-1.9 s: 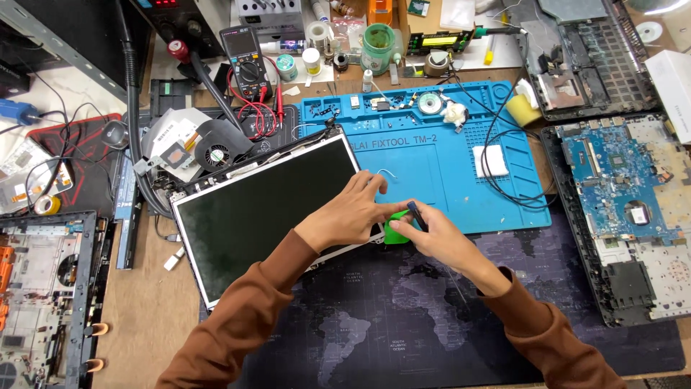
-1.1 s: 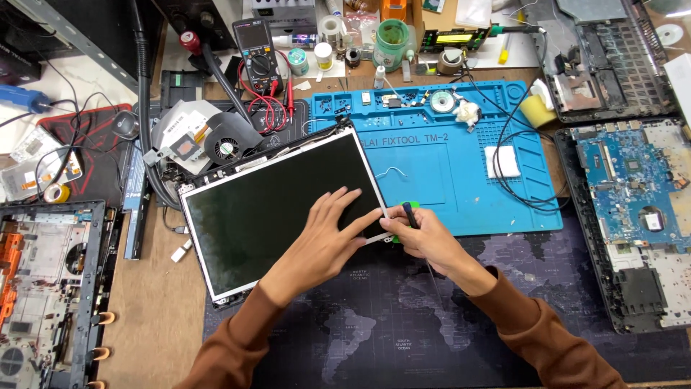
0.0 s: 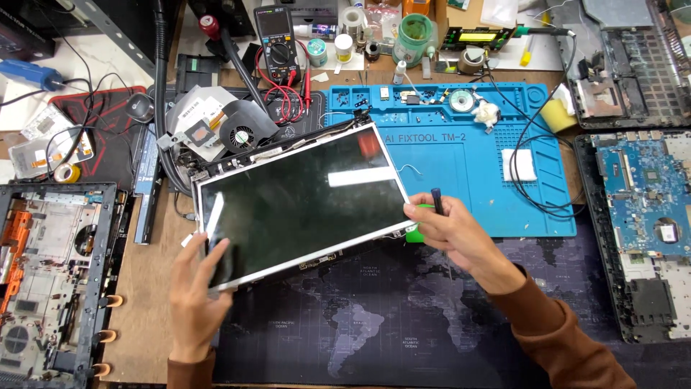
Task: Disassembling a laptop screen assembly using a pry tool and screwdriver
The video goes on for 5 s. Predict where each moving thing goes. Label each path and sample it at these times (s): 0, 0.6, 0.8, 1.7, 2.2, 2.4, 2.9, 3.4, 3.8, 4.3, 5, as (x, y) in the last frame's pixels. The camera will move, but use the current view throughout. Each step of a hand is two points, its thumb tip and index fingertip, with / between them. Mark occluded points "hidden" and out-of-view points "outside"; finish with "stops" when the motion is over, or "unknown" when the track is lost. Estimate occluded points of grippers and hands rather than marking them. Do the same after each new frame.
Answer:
laptop LCD panel: (300, 205) (280, 179) (274, 182) (296, 213) (301, 215) (300, 215) (300, 215) (297, 214) (298, 216) (307, 222) (347, 196)
black laptop lid with foil lining: (302, 216) (302, 216) (302, 216) (302, 216) (287, 154) (287, 155) (284, 154) (283, 153) (282, 154) (290, 156) (303, 149)
dark-handled screwdriver: (441, 218) (439, 195) (433, 197) (439, 233) (437, 219) (435, 217) (431, 219) (446, 220) (455, 202) (509, 181) (471, 229)
green plastic pry tool: (418, 225) (418, 225) (418, 225) (418, 225) (418, 225) (418, 225) (418, 225) (424, 223) (430, 218) (473, 137) (478, 140)
left hand: (224, 275)/(222, 244) (167, 232)/(164, 226) (164, 235)/(162, 228) (190, 279)/(219, 251) (216, 261)/(195, 228) (217, 258)/(203, 222) (200, 241)/(199, 231) (202, 229)/(214, 222) (201, 229)/(213, 221) (209, 235)/(223, 235) (263, 249)/(276, 261)
right hand: (406, 209)/(412, 213) (394, 137)/(411, 150) (387, 143)/(418, 157) (398, 220)/(405, 225) (401, 216)/(402, 214) (399, 218)/(403, 215) (401, 218)/(402, 224) (420, 245)/(421, 200) (431, 217)/(429, 214) (474, 163)/(492, 130) (438, 210)/(426, 195)

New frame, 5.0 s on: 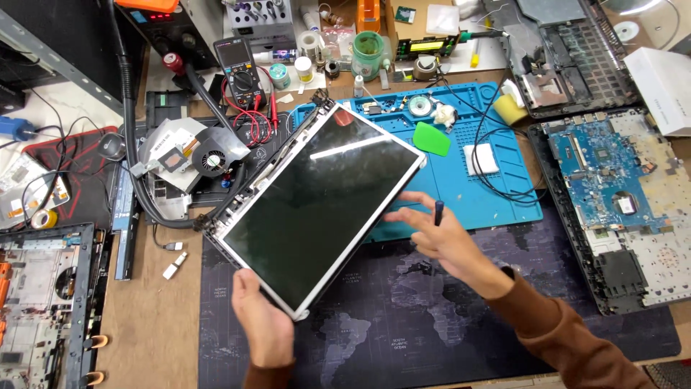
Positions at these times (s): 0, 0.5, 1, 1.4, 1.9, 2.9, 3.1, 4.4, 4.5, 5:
laptop LCD panel: (320, 207) (349, 203) (373, 194) (371, 193) (372, 192) (365, 181) (366, 182) (366, 177) (366, 177) (358, 167)
black laptop lid with foil lining: (267, 168) (289, 192) (365, 193) stops
dark-handled screwdriver: (438, 225) (440, 215) (457, 181) (455, 181) (456, 192) (455, 182) (452, 180) (439, 193) (439, 192) (429, 185)
left hand: (245, 270)/(258, 280) (317, 285)/(299, 288) (390, 286)/(386, 287) (374, 276)/(390, 284) (317, 207)/(330, 196) (344, 183)/(343, 149) (341, 176)/(352, 149) (308, 288)/(313, 263) (306, 285)/(311, 266) (271, 275)/(281, 257)
right hand: (404, 210)/(395, 198) (407, 189)/(411, 172) (420, 166)/(422, 156) (419, 165)/(422, 160) (424, 178)/(422, 170) (416, 146)/(402, 135) (406, 163)/(399, 140) (404, 171)/(401, 147) (405, 171)/(401, 147) (399, 171)/(398, 145)

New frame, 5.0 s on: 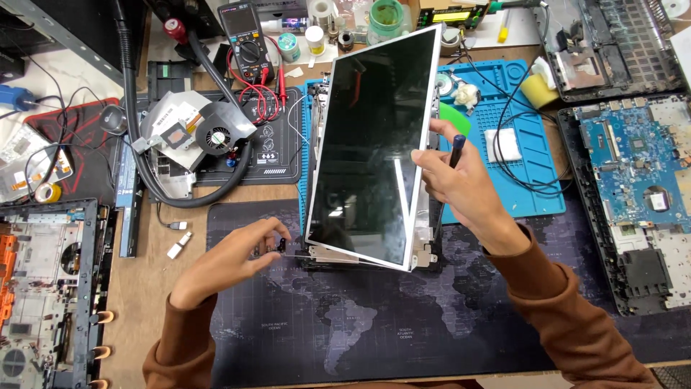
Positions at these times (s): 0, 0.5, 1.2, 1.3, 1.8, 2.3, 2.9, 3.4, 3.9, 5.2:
laptop LCD panel: (370, 151) (346, 138) (295, 135) (295, 133) (299, 134) (291, 135) (290, 138) (291, 141) (281, 141) (266, 135)
dark-handled screwdriver: (449, 175) (404, 124) (405, 122) (430, 133) (463, 187) stops
display cable with yellow-taped connector: hidden hidden (338, 190) (338, 190) (338, 190) (340, 189) (330, 176) (321, 181) (312, 182) (315, 176)
left hand: (276, 260)/(287, 242) (318, 226)/(325, 168) (285, 164)/(290, 77) (285, 163)/(290, 78) (284, 174)/(291, 67) (281, 177)/(279, 76) (281, 176)/(270, 78) (278, 178)/(274, 79) (269, 177)/(265, 79) (244, 174)/(235, 77)
right hand: (415, 157)/(416, 128) (353, 136)/(367, 101) (375, 119)/(382, 128) (409, 131)/(422, 137) (396, 164)/(399, 134) (342, 197)/(347, 184) (336, 175)/(330, 170) (316, 180)/(318, 177) (314, 182)/(310, 178) (322, 181)/(315, 175)

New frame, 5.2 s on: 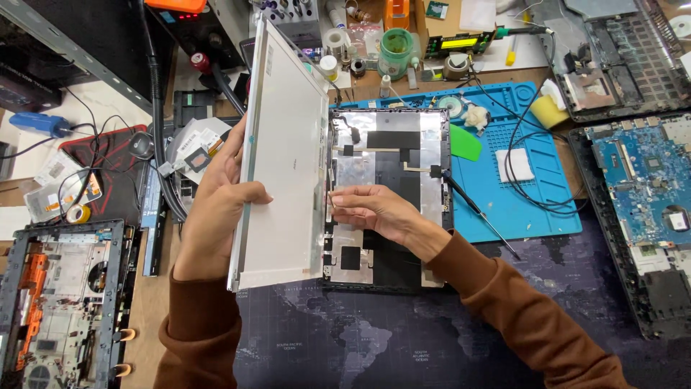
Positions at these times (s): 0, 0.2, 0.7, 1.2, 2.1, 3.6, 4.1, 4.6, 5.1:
laptop LCD panel: (285, 162) (286, 163) (290, 160) (297, 160) (303, 159) (306, 166) (299, 164) (293, 165) (293, 165)
left hand: (265, 200)/(258, 110) (267, 198)/(259, 108) (271, 193)/(266, 105) (282, 193)/(269, 102) (286, 198)/(281, 108) (291, 213)/(271, 123) (279, 211)/(260, 125) (267, 205)/(250, 125) (264, 207)/(244, 129)

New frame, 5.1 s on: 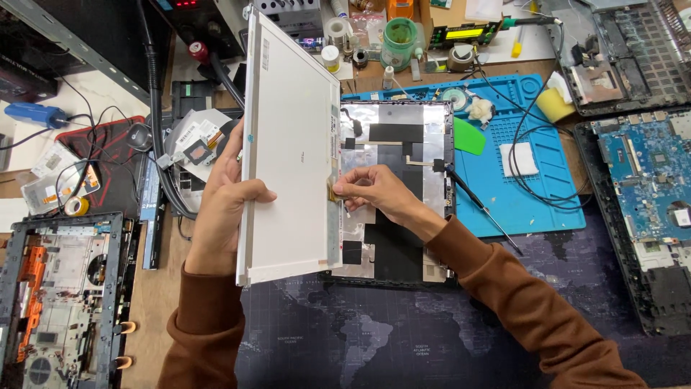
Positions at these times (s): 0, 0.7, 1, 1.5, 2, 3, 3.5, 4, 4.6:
left hand: (264, 201)/(244, 120) (263, 198)/(241, 121) (256, 198)/(233, 124) (259, 204)/(236, 129) (259, 199)/(236, 126) (259, 201)/(238, 125) (254, 202)/(227, 126) (255, 198)/(228, 124) (262, 198)/(239, 117)

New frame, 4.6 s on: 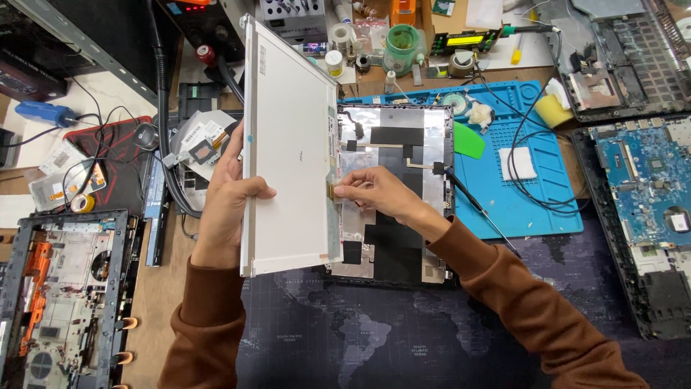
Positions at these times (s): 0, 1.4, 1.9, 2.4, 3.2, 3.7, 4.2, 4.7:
laptop LCD panel: (293, 157) (299, 159) (304, 161) (298, 159) (303, 161) (308, 161) stops
left hand: (266, 197)/(245, 117) (275, 201)/(256, 122) (287, 208)/(266, 125) (274, 205)/(252, 132) (287, 208)/(267, 124) (287, 208)/(271, 125) (289, 209)/(273, 126) (289, 212)/(275, 131)
right hand: (337, 193)/(338, 196) (336, 189)/(340, 193) (340, 193)/(339, 196) (337, 192)/(336, 190) (332, 194)/(339, 197) (333, 192)/(344, 204) (338, 199)/(346, 209) (335, 201)/(344, 210)

